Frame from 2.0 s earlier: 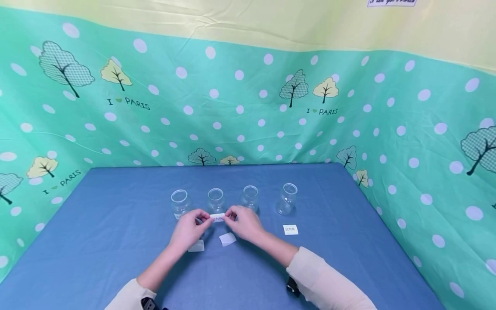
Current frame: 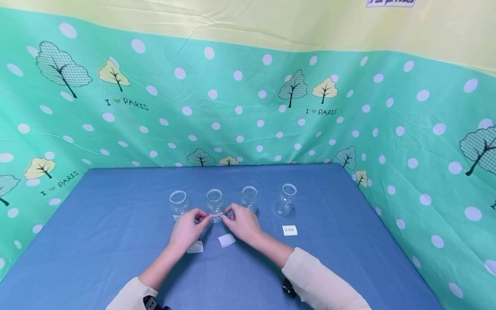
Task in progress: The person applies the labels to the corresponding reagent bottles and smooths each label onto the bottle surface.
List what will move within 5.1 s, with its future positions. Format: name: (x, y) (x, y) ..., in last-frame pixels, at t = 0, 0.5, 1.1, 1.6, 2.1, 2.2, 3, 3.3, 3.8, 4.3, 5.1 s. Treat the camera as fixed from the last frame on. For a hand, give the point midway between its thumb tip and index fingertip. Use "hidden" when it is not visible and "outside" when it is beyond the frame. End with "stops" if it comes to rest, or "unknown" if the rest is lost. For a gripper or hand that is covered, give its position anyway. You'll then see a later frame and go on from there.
left hand: (205, 219) (205, 212) (204, 212) (205, 212) (205, 215) (204, 215) (202, 213) (204, 218) (225, 229) (243, 236) (247, 239)
right hand: (219, 215) (216, 211) (220, 209) (220, 209) (218, 212) (219, 212) (221, 212) (226, 218) (241, 225) (256, 233) (255, 238)

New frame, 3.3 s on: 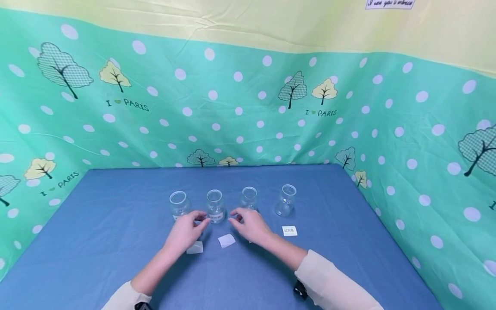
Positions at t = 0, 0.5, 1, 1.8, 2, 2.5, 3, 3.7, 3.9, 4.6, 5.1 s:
white handwritten label: hidden (254, 237) (254, 237) (255, 236) (255, 236) (256, 234) (253, 228) stops
left hand: (205, 218) (225, 229) (243, 237) (247, 240) (247, 241) (248, 238) (245, 231) (244, 232) (245, 231) stops
right hand: (226, 218) (241, 225) (256, 233) (255, 238) (254, 238) (256, 236) (253, 232) (252, 228) (252, 225) (248, 231) (249, 230)

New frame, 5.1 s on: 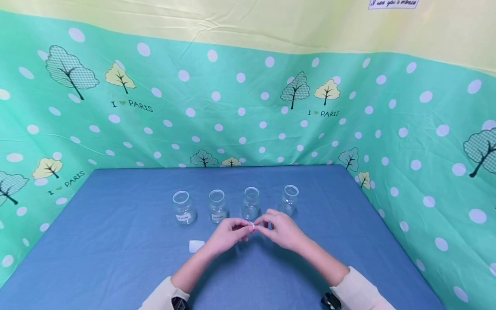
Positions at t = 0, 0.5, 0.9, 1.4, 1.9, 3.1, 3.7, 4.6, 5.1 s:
white handwritten label: (253, 225) (253, 225) (252, 225) (254, 224) (253, 224) (262, 212) (266, 209) stops
label backing paper: hidden hidden hidden hidden hidden (256, 221) (256, 223) (262, 235) (262, 237)
left hand: (250, 230) (251, 229) (249, 229) (249, 228) (250, 228) (247, 230) (249, 232) (255, 243) (252, 246)
right hand: (251, 230) (250, 229) (251, 228) (250, 227) (250, 226) (264, 211) (270, 207) stops

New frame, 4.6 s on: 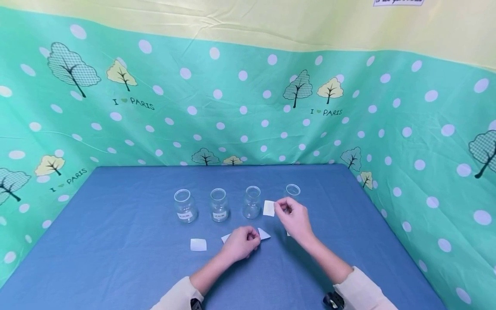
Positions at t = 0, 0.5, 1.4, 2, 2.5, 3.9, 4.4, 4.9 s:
white handwritten label: (269, 208) (268, 209) (266, 211) (259, 217) (256, 218) stops
left hand: (256, 242) (253, 245) (248, 232) (251, 223) (250, 220) stops
right hand: (273, 207) (271, 208) (269, 210) (261, 216) (255, 223) (259, 217) stops

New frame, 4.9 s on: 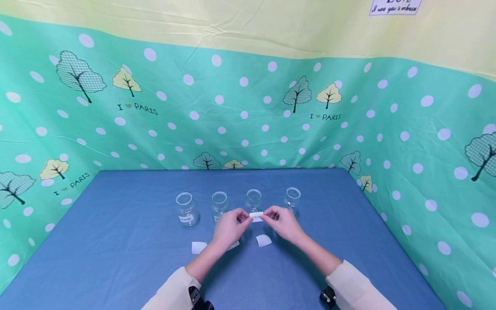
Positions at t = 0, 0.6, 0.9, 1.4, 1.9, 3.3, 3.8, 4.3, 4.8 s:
left hand: (248, 220) (248, 219) (247, 218) (247, 218) (246, 217) (245, 210) stops
right hand: (259, 218) (259, 217) (259, 216) (258, 215) (258, 212) (256, 211) stops

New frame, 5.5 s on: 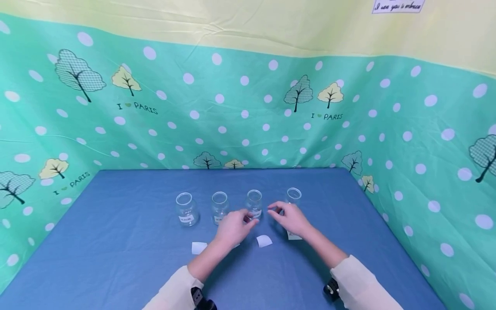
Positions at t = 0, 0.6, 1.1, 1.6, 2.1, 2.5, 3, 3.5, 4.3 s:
white handwritten label: (295, 237) (295, 237) (294, 234) (294, 235) (294, 234) (292, 229) (288, 225) (286, 223) (281, 220)
left hand: (253, 221) (277, 230) (285, 236) (287, 238) (287, 237) (285, 230) (280, 226) (279, 223) (279, 219)
right hand: (265, 212) (280, 225) (294, 235) (295, 238) (295, 237) (293, 233) (289, 230) (287, 228) (280, 226)

